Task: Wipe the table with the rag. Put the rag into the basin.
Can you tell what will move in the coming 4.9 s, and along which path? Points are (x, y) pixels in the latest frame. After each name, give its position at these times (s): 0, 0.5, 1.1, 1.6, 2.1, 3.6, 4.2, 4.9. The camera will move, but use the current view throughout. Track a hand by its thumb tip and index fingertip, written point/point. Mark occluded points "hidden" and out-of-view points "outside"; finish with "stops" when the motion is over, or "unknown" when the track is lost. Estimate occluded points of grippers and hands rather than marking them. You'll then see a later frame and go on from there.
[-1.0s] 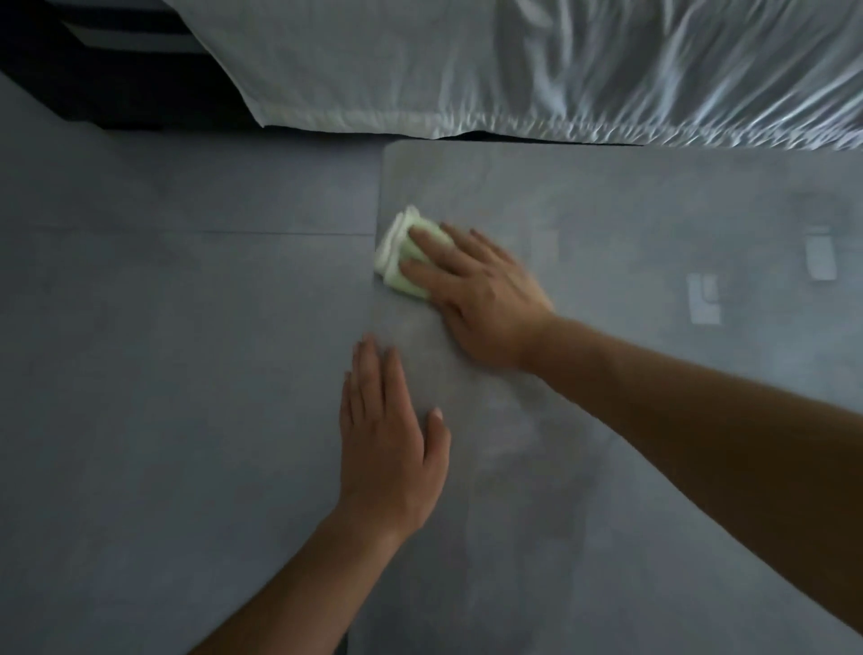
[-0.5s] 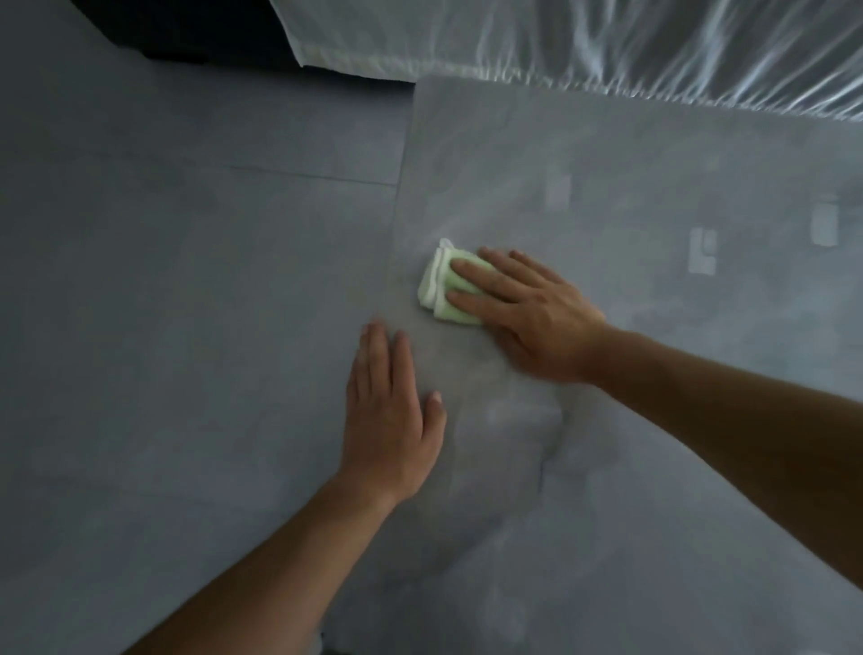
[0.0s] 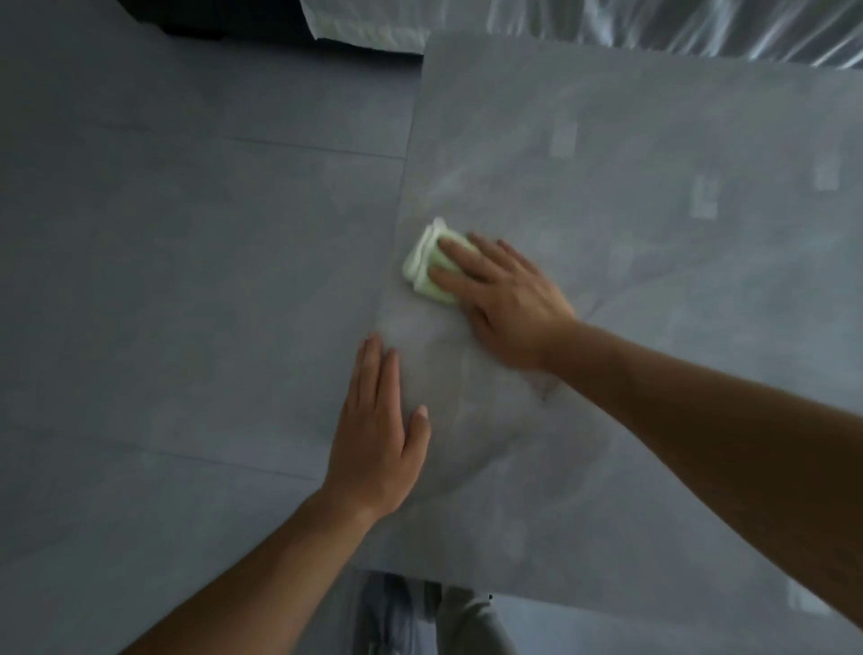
light green rag: (437, 261) (432, 424) (478, 540) (500, 557) outside outside outside outside
left hand: (419, 405)/(392, 352) (382, 513)/(357, 445) (451, 490)/(431, 477) (498, 528)/(465, 514) outside outside outside outside
right hand: (474, 301)/(437, 264) (469, 470)/(433, 431) (488, 578)/(513, 501) (510, 564)/(540, 561) outside outside outside outside

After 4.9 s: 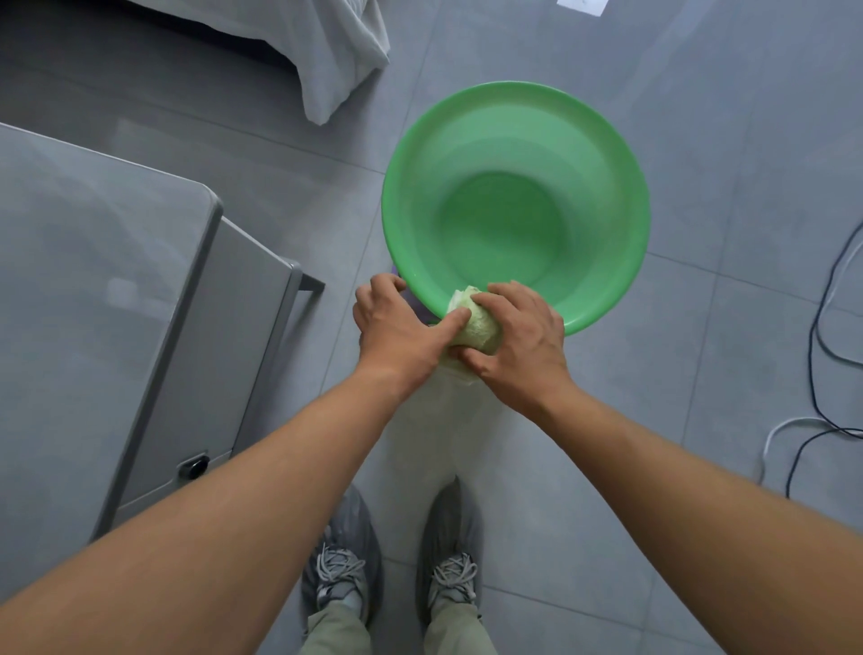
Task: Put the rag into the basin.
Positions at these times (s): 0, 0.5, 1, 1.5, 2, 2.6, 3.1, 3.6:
left hand: (467, 309)/(406, 287) (467, 311)/(414, 303) (469, 300)/(428, 278) (473, 331)/(476, 286) (475, 328)/(471, 289) (477, 330)/(461, 290) (478, 333)/(472, 281) (476, 321)/(463, 277)
right hand: (455, 350)/(476, 298) (475, 355)/(504, 291) (466, 343)/(497, 285) (481, 354)/(505, 304) (477, 349)/(487, 294) (471, 367)/(495, 308) (478, 359)/(502, 300) (483, 351)/(513, 296)

